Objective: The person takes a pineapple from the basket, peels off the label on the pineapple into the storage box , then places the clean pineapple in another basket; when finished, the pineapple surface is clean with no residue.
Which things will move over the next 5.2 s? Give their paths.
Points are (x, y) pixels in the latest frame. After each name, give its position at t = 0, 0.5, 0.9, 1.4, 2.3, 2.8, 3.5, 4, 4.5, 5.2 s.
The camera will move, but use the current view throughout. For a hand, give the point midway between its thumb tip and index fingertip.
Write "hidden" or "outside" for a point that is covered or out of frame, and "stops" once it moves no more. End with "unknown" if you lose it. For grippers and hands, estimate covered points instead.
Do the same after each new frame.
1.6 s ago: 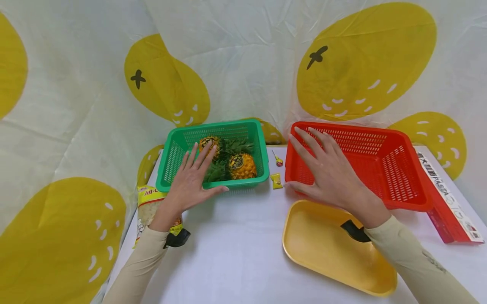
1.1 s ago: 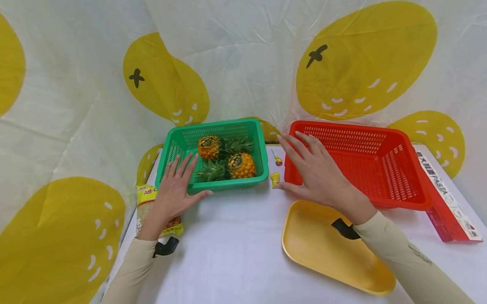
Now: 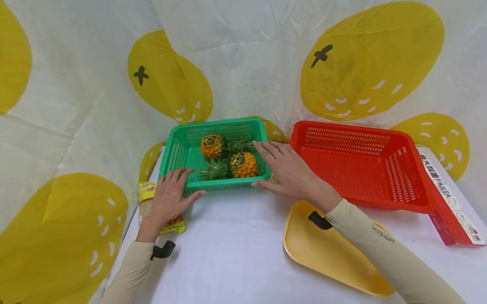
right hand: (257, 163) (247, 160) (243, 159) (241, 161) (241, 165) (241, 165) (241, 165) (240, 165) (239, 163) (240, 156)

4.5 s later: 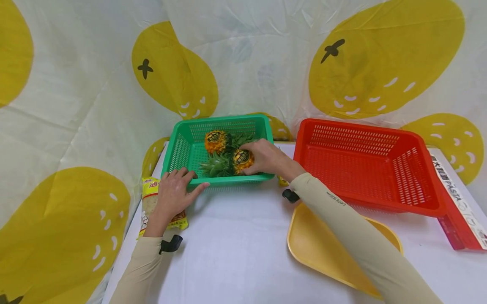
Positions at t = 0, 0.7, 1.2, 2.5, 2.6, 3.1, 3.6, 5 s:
small pineapple: (238, 165) (239, 160) (236, 163) (242, 216) (242, 218) (241, 222) stops
round black and gold label sticker: (241, 155) (243, 149) (241, 151) (247, 203) (247, 206) (246, 212) (248, 212) (250, 212)
left hand: (205, 184) (205, 183) (204, 184) (204, 185) (204, 184) (204, 185) (204, 185) (229, 205)
right hand: (244, 161) (245, 154) (243, 157) (248, 210) (248, 211) (249, 217) (252, 218) (253, 219)

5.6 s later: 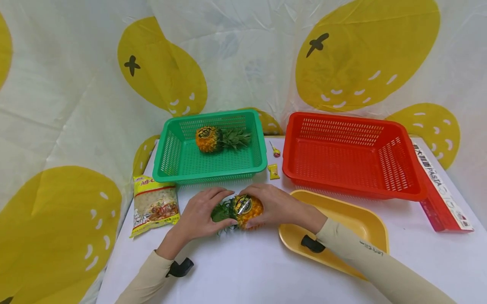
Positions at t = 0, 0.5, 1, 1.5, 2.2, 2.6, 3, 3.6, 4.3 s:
round black and gold label sticker: (243, 205) (243, 205) (243, 207) (243, 207) (243, 206) (242, 206) (243, 199) (259, 196) (295, 207)
right hand: (247, 212) (251, 209) (251, 210) (251, 201) (250, 203) (252, 203) (254, 201) (269, 195) (305, 206)

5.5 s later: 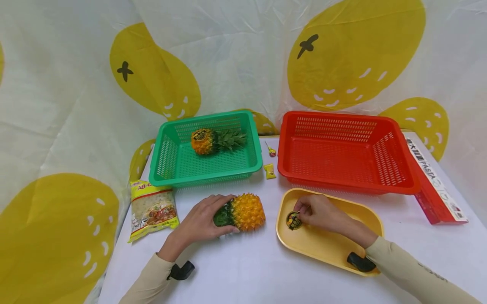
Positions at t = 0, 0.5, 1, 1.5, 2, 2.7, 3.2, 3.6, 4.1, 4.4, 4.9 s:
left hand: (240, 215) (240, 215) (240, 216) (240, 216) (240, 215) (240, 216) (238, 216) (229, 208) (209, 188) (204, 181) (200, 179)
right hand: (304, 217) (302, 214) (287, 208) (257, 205) (245, 210) (244, 211) (245, 214) stops

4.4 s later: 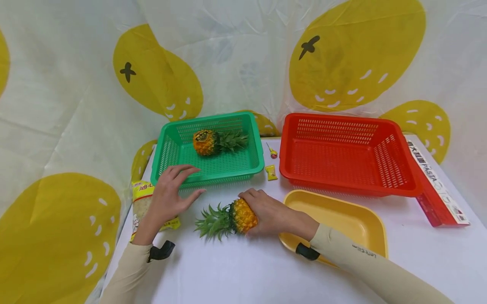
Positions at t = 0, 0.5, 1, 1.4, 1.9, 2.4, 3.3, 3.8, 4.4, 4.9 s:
small pineapple: (237, 217) (237, 217) (237, 219) (237, 218) (237, 219) (239, 214) (251, 187) (266, 171) (292, 153) (316, 136)
right hand: (246, 217) (246, 218) (246, 218) (245, 217) (245, 219) (248, 213) (260, 188) (274, 173) (299, 154) (322, 137)

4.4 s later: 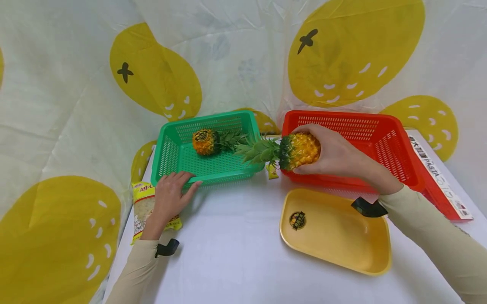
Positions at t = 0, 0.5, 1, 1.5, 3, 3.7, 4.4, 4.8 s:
small pineapple: (293, 151) (316, 133) (334, 125) (342, 132) (334, 137) stops
right hand: (300, 153) (322, 135) (341, 127) (351, 130) (342, 136) stops

